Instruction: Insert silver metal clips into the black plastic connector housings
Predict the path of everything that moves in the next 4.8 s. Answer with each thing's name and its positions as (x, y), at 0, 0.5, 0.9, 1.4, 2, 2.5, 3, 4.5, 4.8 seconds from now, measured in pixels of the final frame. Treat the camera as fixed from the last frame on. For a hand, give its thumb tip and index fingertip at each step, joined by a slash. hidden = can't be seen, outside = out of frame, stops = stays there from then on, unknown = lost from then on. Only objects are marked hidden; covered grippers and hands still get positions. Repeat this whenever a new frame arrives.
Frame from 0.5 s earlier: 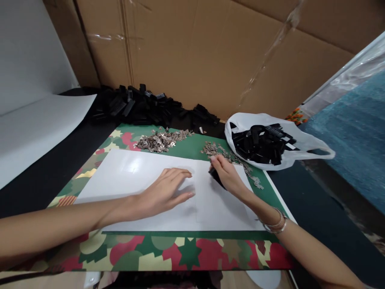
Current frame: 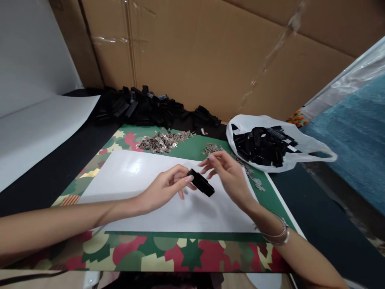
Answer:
black plastic connector housing: (201, 182) (196, 192) (194, 191) (194, 192) (192, 190) (188, 193) (190, 193) (192, 197) (192, 197)
left hand: (193, 178)/(192, 179) (195, 179)/(202, 186) (194, 177)/(200, 185) (195, 179)/(199, 188) (195, 181)/(201, 191) (197, 187)/(191, 204) (199, 187)/(194, 204) (200, 202)/(194, 214) (198, 203)/(188, 212)
right hand: (208, 158)/(208, 162) (208, 185)/(210, 184) (210, 181)/(207, 182) (206, 181)/(204, 184) (199, 193)/(194, 179) (195, 199)/(193, 190) (194, 200)/(192, 190) (200, 204)/(194, 170) (197, 209)/(195, 173)

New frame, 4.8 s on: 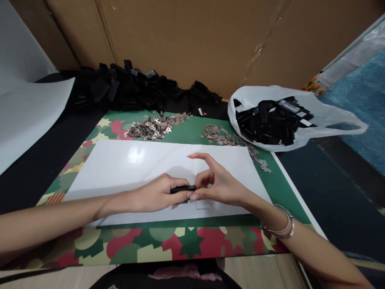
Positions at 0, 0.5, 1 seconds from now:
left hand: (193, 194)/(183, 204) (193, 195)/(188, 203) (192, 177)/(191, 193)
right hand: (190, 203)/(188, 161) (191, 200)/(191, 166) (195, 182)/(197, 154)

